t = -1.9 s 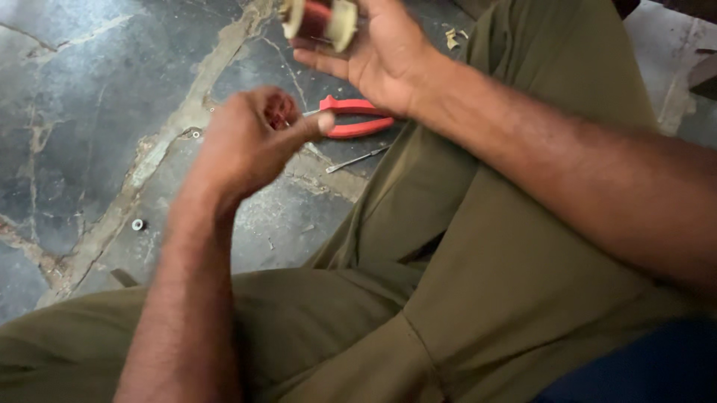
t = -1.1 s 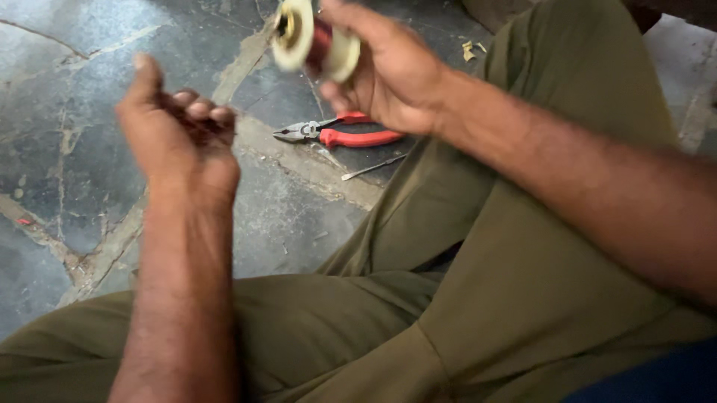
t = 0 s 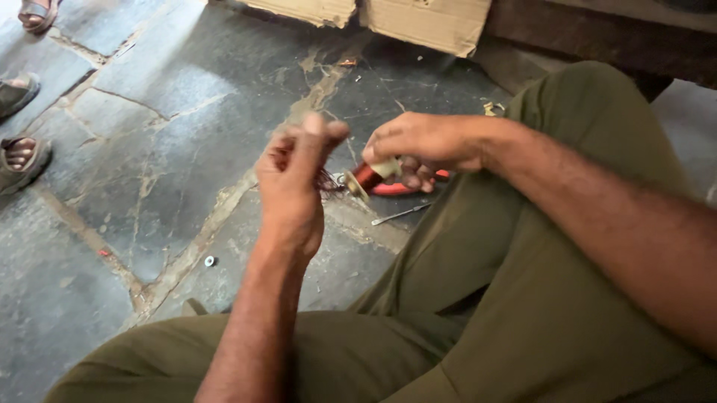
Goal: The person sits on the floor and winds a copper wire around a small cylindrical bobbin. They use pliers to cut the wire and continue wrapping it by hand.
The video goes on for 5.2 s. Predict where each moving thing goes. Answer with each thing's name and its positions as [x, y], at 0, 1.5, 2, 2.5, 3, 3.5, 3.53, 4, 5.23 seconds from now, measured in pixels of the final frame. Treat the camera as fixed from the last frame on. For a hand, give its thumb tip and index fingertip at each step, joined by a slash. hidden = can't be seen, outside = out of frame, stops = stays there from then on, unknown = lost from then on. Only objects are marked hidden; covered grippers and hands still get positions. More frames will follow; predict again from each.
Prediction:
cream plastic bobbin with copper winding: [369, 176] [376, 111] [374, 154] [361, 101] [382, 88] [418, 142] [417, 110] [419, 79] hidden
bundle of loose copper wire: [320, 177] [344, 169] [293, 154] [286, 157] [263, 163] [259, 151] [276, 149] [300, 157] [331, 175]
left hand: [314, 125]/[316, 154] [375, 159]/[354, 180] [274, 108]/[292, 130] [262, 112]/[279, 141] [263, 125]/[261, 149] [286, 130]/[277, 147] [305, 134]/[295, 152] [290, 112]/[304, 134] [338, 137]/[333, 160]
right hand: [369, 157]/[371, 172] [382, 63]/[376, 103] [364, 116]/[362, 145] [363, 77]/[371, 101] [377, 86]/[389, 93] [422, 97]/[418, 123] [423, 76]/[418, 103] [431, 46]/[412, 82] [415, 28]/[411, 43]

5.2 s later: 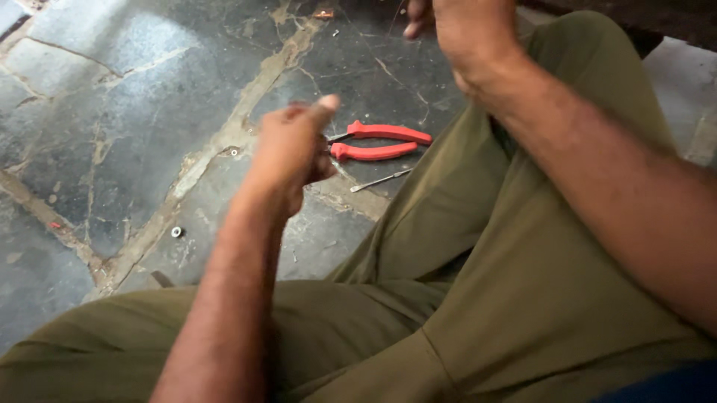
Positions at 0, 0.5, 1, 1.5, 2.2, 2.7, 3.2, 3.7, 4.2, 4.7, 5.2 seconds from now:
cream plastic bobbin with copper winding: hidden [409, 11] [333, 139] [371, 185] [422, 10] [377, 67] [364, 16] [387, 111] [362, 39] [374, 40] [404, 35]
bundle of loose copper wire: [314, 140] [309, 118] [252, 131] [211, 128] [344, 145] [242, 112] [336, 113] [242, 115] [284, 119] [320, 97] [292, 91]
left hand: [322, 98]/[317, 124] [320, 60]/[334, 95] [200, 46]/[231, 99] [141, 64]/[177, 108] [380, 136]/[361, 161] [199, 68]/[226, 104] [368, 121]/[326, 122] [238, 63]/[254, 90] [272, 68]/[270, 90] [351, 75]/[332, 113] [330, 73]/[315, 105]
right hand: outside outside/[381, 1] [320, 118]/[337, 126] [358, 140]/[370, 165] outside/[420, 6] [380, 33]/[369, 85] outside/[372, 19] [377, 72]/[387, 101] [373, 12]/[368, 41] [358, 38]/[382, 25] outside/[395, 19]

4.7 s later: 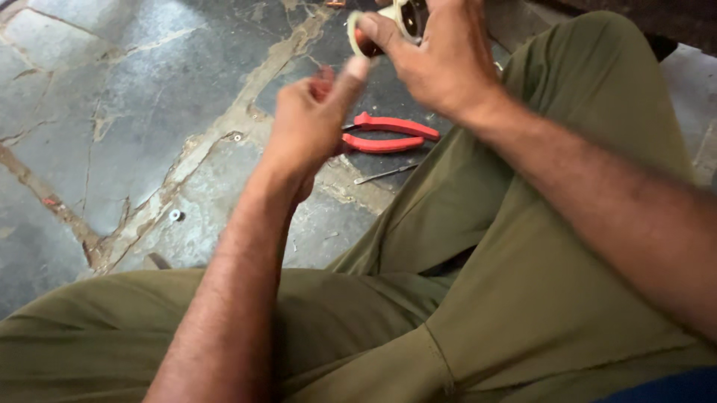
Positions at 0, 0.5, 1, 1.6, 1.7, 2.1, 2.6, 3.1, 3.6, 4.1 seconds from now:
cream plastic bobbin with copper winding: [381, 29] [412, 25] [399, 48] [337, 130] [348, 120] [366, 82] [358, 44] [358, 87] [384, 100] [369, 15]
bundle of loose copper wire: [324, 87] [295, 80] [292, 85] [277, 107] [280, 104] [308, 93] [321, 83] [255, 117] [227, 120] [356, 156]
left hand: [355, 66]/[336, 104] [334, 63]/[318, 96] [337, 70]/[325, 91] [259, 38]/[270, 69] [264, 41]/[273, 72] [351, 60]/[331, 89] [365, 54]/[337, 83] [200, 27]/[224, 84] [199, 54]/[220, 91] [374, 98]/[384, 122]
right hand: [364, 27]/[389, 14] outside/[402, 8] [375, 14]/[389, 24] [341, 113]/[336, 108] [347, 106]/[348, 109] [352, 62]/[362, 74] [364, 34]/[373, 43] [349, 70]/[366, 81] [376, 88]/[388, 88] outside/[375, 9]

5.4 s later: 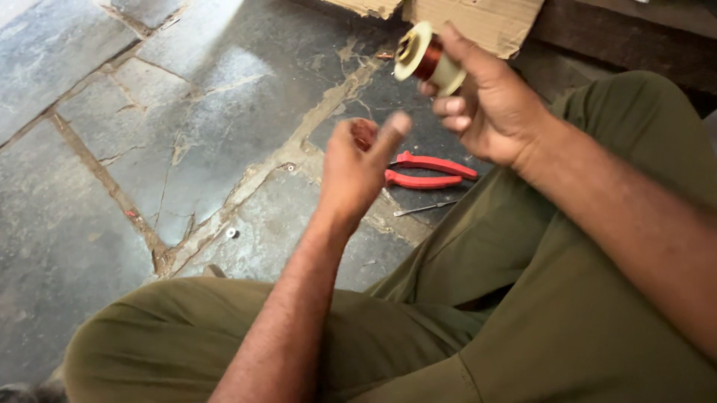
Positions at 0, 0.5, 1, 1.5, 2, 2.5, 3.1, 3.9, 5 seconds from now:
cream plastic bobbin with copper winding: [428, 62] [440, 112] [421, 78] [446, 41] [405, 166] [430, 38] [402, 199] [425, 126] [389, 147]
bundle of loose copper wire: [365, 139] [347, 134] [344, 149] [344, 130] [298, 134] [380, 156] [306, 144] [303, 157] [299, 139]
left hand: [399, 128]/[380, 149] [350, 88]/[355, 121] [315, 95]/[331, 135] [378, 119]/[369, 145] [274, 76]/[288, 109] [422, 164]/[384, 180] [259, 86]/[285, 116] [292, 90]/[297, 115] [270, 71]/[280, 109]
right hand: [453, 29]/[428, 52] [449, 84]/[425, 121] [435, 44]/[414, 83] [451, 30]/[444, 45] [417, 126]/[401, 141] [456, 14]/[423, 44] [405, 161]/[398, 174] [416, 120]/[428, 122] [390, 139]/[393, 141]

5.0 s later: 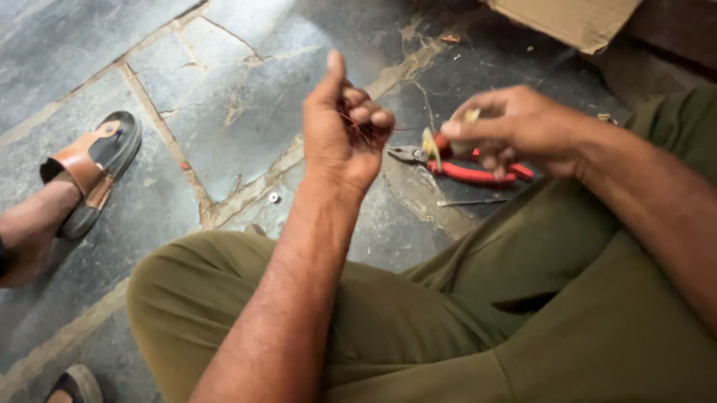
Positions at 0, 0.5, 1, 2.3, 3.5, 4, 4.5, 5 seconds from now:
cream plastic bobbin with copper winding: [447, 143] [484, 79] [493, 73] [501, 78] [466, 203] [499, 62] [491, 83] [488, 110]
bundle of loose copper wire: [361, 123] [434, 129] [441, 167] [441, 151] [367, 133] [450, 150] [412, 138] [406, 142]
left hand: [345, 52]/[348, 91] [482, 122]/[458, 141] [469, 98]/[460, 143] [481, 148]/[452, 164] [354, 78]/[357, 105] [489, 143]/[463, 164] [406, 82]/[421, 95] [393, 101]/[400, 113]
right hand: [451, 135]/[451, 138] [520, 47]/[488, 70] [527, 44]/[497, 63] [530, 41]/[500, 82] [470, 163]/[458, 179] [536, 36]/[514, 52] [524, 59]/[486, 82] [485, 93]/[495, 101]

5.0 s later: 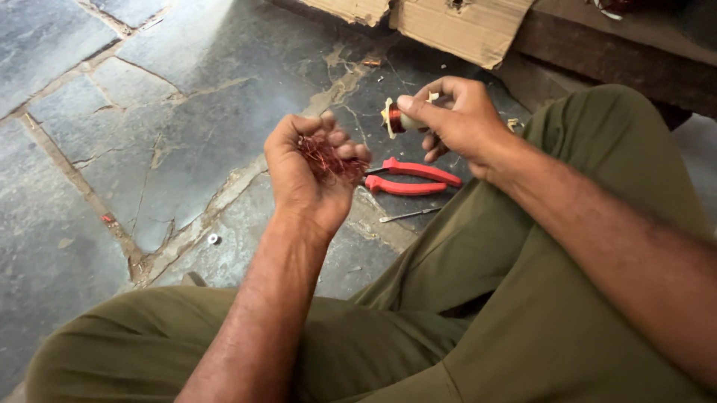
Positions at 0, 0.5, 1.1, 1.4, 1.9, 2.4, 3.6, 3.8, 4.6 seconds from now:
cream plastic bobbin with copper winding: [404, 116] [388, 120] [415, 61] [378, 207] [394, 195] [399, 64] [416, 68] [392, 178] [426, 73]
bundle of loose copper wire: [329, 159] [317, 170] [363, 169] [311, 151] [283, 156] [363, 176] [374, 187] [326, 162] [336, 175]
left hand: [309, 120]/[318, 131] [297, 109]/[307, 130] [351, 100]/[370, 123] [271, 93]/[303, 115] [226, 100]/[264, 131] [379, 114]/[377, 140] [375, 111]/[381, 145] [313, 95]/[326, 123] [324, 117]/[326, 149]
right hand: [397, 102]/[410, 107] [391, 101]/[398, 105] [439, 31]/[410, 62] [376, 169]/[382, 189] [399, 153]/[396, 172] [424, 45]/[405, 58] [434, 34]/[410, 66] [391, 148]/[387, 152] [420, 67]/[423, 82]

